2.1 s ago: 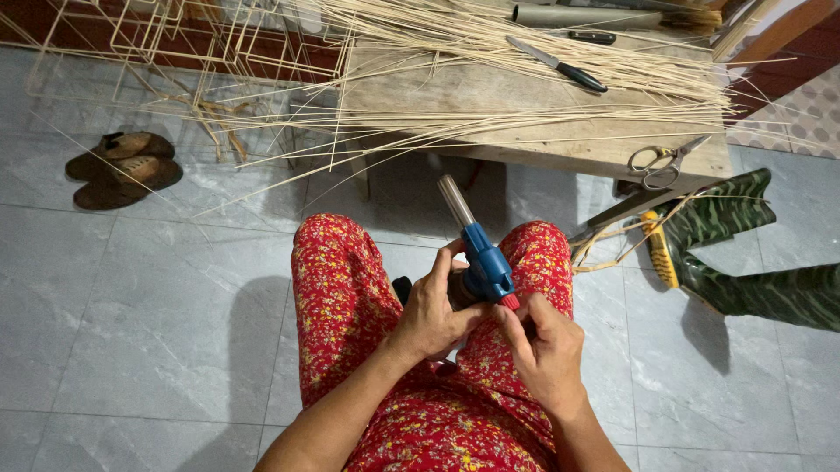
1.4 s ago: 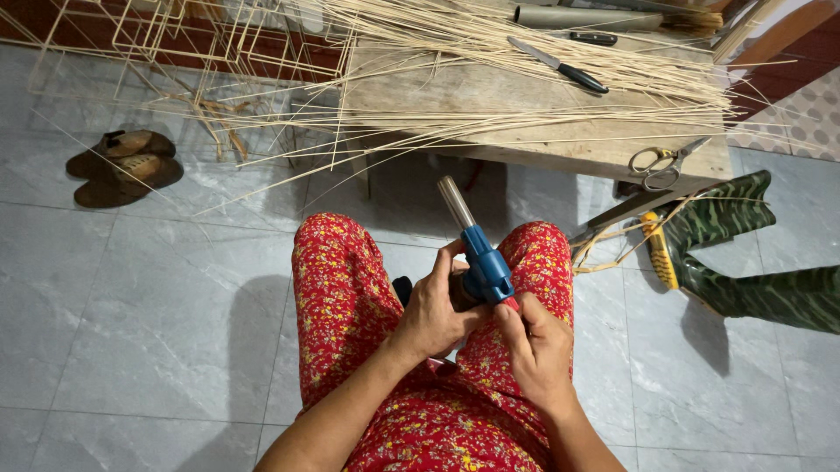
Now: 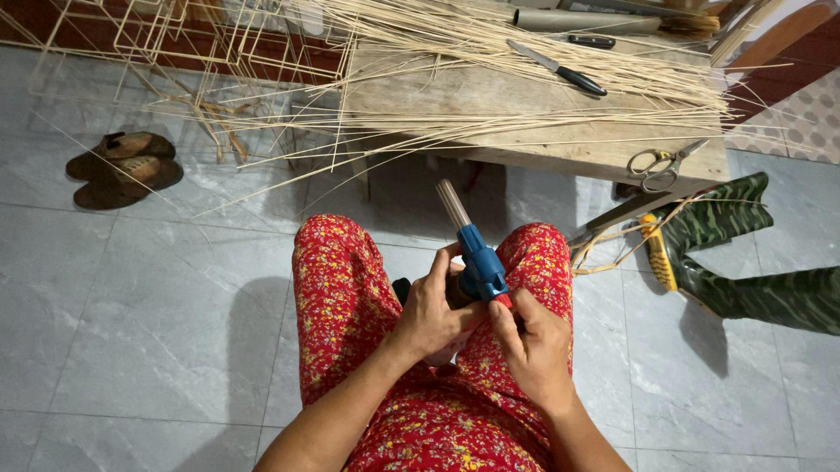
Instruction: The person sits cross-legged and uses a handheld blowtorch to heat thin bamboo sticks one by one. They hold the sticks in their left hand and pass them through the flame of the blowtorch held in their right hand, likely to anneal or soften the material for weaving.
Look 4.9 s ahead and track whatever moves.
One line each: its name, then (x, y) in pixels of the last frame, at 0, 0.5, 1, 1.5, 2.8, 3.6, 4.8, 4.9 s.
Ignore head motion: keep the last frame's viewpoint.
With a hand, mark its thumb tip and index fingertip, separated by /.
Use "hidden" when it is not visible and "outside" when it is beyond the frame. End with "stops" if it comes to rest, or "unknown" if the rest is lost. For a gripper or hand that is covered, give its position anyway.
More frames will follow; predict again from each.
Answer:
blue blowtorch on red gas canister: (475, 275) (476, 278) (475, 278) (475, 277) (475, 294) (487, 289) (488, 283) (483, 281)
left hand: (495, 306)/(465, 245) (492, 309)/(465, 244) (494, 307)/(466, 248) (497, 304)/(462, 245) (484, 339)/(457, 223) (470, 345)/(473, 296) (475, 340)/(474, 280) (477, 343)/(473, 274)
right hand: (497, 303)/(510, 322) (496, 304)/(512, 324) (492, 309)/(508, 326) (495, 305)/(513, 323) (449, 335)/(466, 261) (457, 306)/(466, 263) (459, 305)/(475, 243) (460, 316)/(481, 246)

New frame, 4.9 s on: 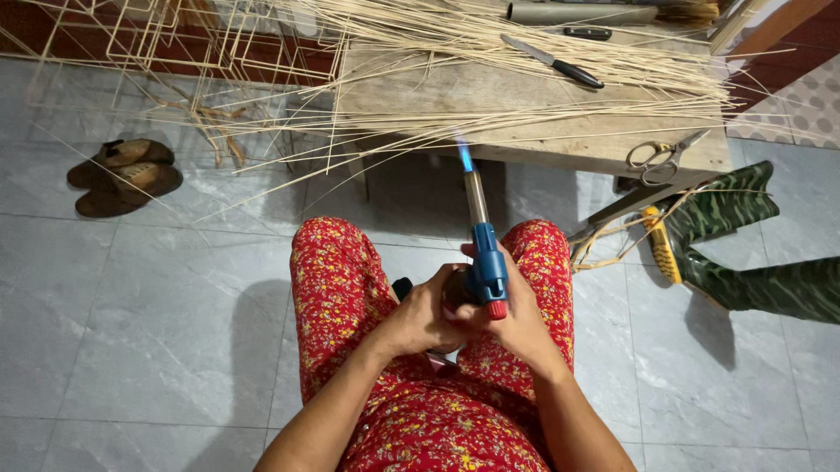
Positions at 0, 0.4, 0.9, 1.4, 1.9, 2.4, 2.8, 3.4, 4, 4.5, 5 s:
left hand: (476, 339)/(471, 269) (472, 325)/(446, 227) (484, 322)/(446, 229) (486, 322)/(448, 227) stops
right hand: (457, 312)/(477, 242) (485, 316)/(512, 290) (492, 307)/(514, 294) stops

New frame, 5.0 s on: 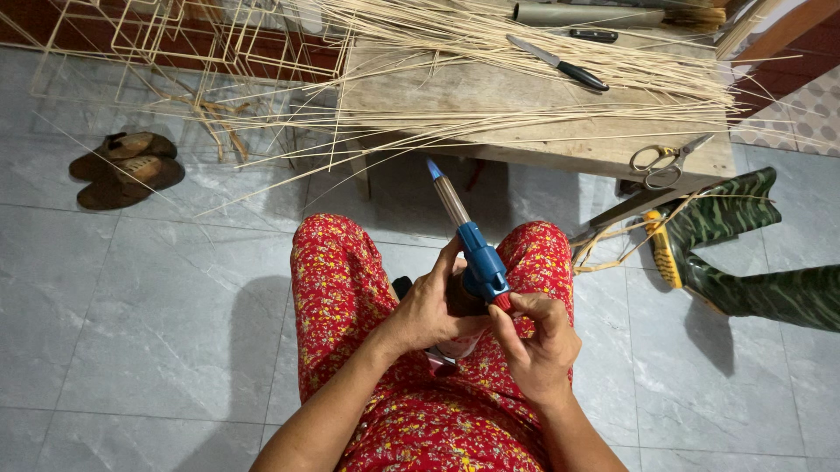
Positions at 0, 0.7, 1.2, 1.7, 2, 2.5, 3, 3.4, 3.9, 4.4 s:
blue blowtorch on red gas canister: (476, 277) (479, 278) (482, 280) (473, 263) (481, 267) (512, 268) (526, 260) (527, 258) (541, 263) (524, 247)
thin bamboo stick: hidden hidden hidden hidden hidden hidden hidden (478, 131) (463, 134) (432, 184)
left hand: (493, 324)/(459, 224) (493, 323)/(462, 222) (490, 321)/(455, 220) (477, 306)/(440, 197) (478, 308)/(453, 202) (414, 206)/(415, 182) (439, 160)/(438, 143) (439, 131)/(436, 128) (374, 180)/(381, 168) (316, 325)/(329, 308)
right hand: (496, 308)/(521, 299) (497, 310)/(521, 298) (468, 330)/(487, 256) (459, 278)/(462, 238) (463, 277)/(470, 239) (495, 271)/(504, 228) (511, 261)/(520, 225) (511, 261)/(521, 223) (533, 264)/(538, 221) (526, 248)/(519, 195)

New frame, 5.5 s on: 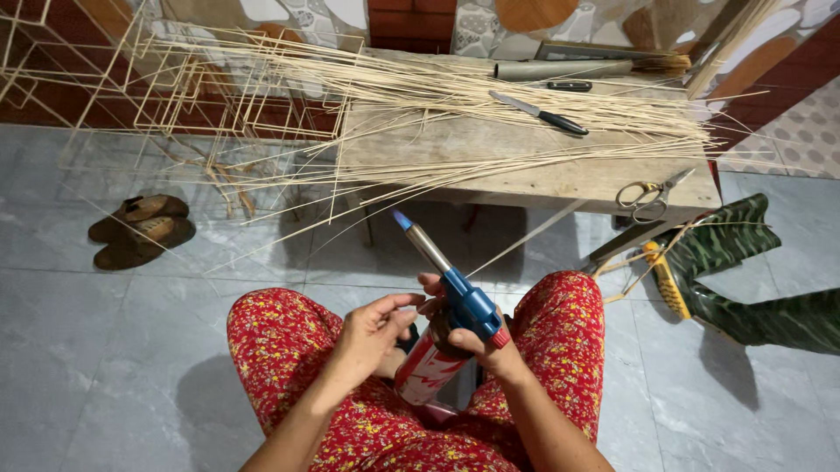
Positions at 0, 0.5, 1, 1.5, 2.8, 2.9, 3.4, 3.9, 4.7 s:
blue blowtorch on red gas canister: (458, 320) (518, 325) (506, 329) (482, 332) (472, 314) stops
thin bamboo stick: (467, 277) (358, 273) (339, 253) (436, 266) (479, 267) stops
left hand: (413, 315)/(420, 298) (299, 332)/(305, 316) (316, 325)/(319, 301) (453, 345)/(457, 299) (478, 355)/(458, 296) stops
right hand: (451, 336)/(435, 279) (518, 332)/(504, 277) (504, 340)/(481, 284) (453, 356)/(455, 282) (496, 340)/(515, 346) (498, 338)/(519, 350) (500, 337)/(518, 349) (499, 334)/(511, 341) (498, 332)/(509, 341)

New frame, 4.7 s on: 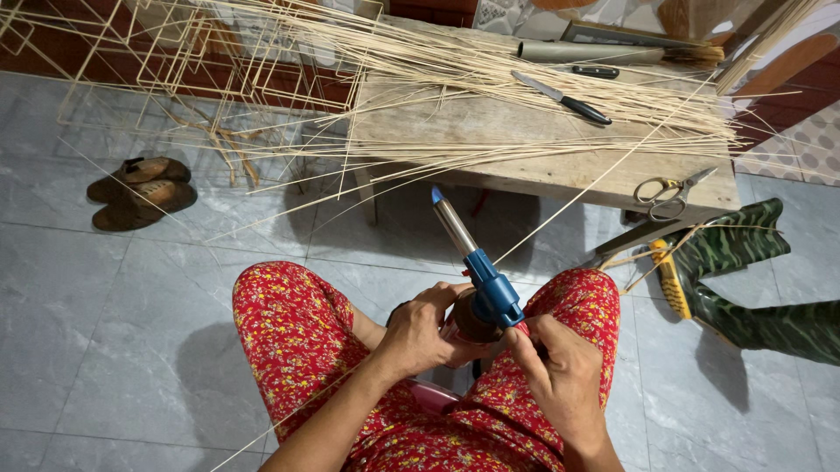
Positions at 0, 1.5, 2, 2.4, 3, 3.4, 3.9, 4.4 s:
blue blowtorch on red gas canister: (486, 308) (547, 329) (563, 335) (602, 319) (660, 297) (666, 297) (644, 306) (611, 325)
thin bamboo stick: (496, 262) (448, 272) (417, 267) (439, 270) (451, 273) stops
left hand: (490, 353)/(472, 290) (382, 313)/(395, 293) (327, 326)/(336, 310) (316, 337)/(327, 325) (306, 348)/(317, 337) stops
right hand: (512, 329)/(523, 338) (538, 330)/(533, 277) (555, 335)/(549, 295) (602, 315)/(593, 275) (662, 291)/(653, 253) (669, 289)/(661, 249) (647, 300)/(638, 259) (611, 322)/(597, 282)

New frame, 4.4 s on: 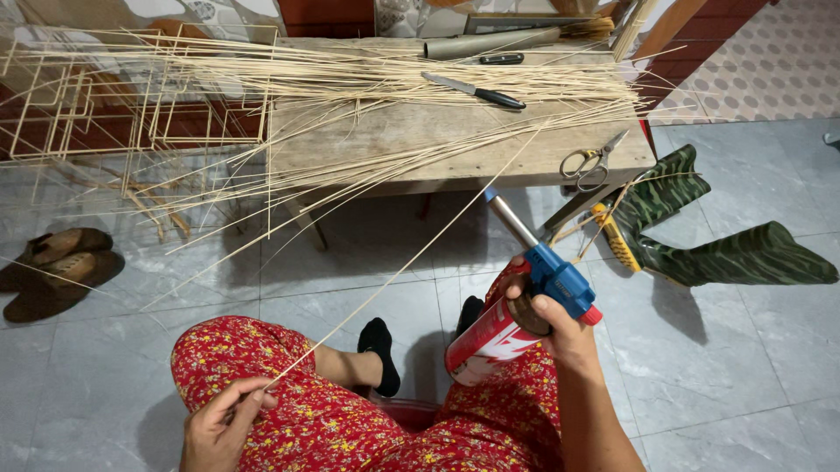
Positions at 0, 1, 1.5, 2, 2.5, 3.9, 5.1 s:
blue blowtorch on red gas canister: (541, 300) (496, 329) (477, 346) (480, 337) (470, 349) (466, 342) (450, 300)
thin bamboo stick: (391, 279) (381, 274) (391, 255) (401, 241) (423, 230) (380, 249) (423, 268)
left hand: (257, 396)/(266, 380) (264, 376)/(274, 363) (274, 358)/(285, 347) (293, 337)/(304, 327) (322, 314)/(331, 303) (338, 303)/(342, 292) (380, 324)/(385, 317)
right hand: (538, 299)/(522, 261) (490, 334)/(471, 295) (468, 351)/(447, 310) (474, 343)/(458, 301) (462, 355)/(445, 315) (453, 348)/(438, 310) (442, 301)/(427, 263)

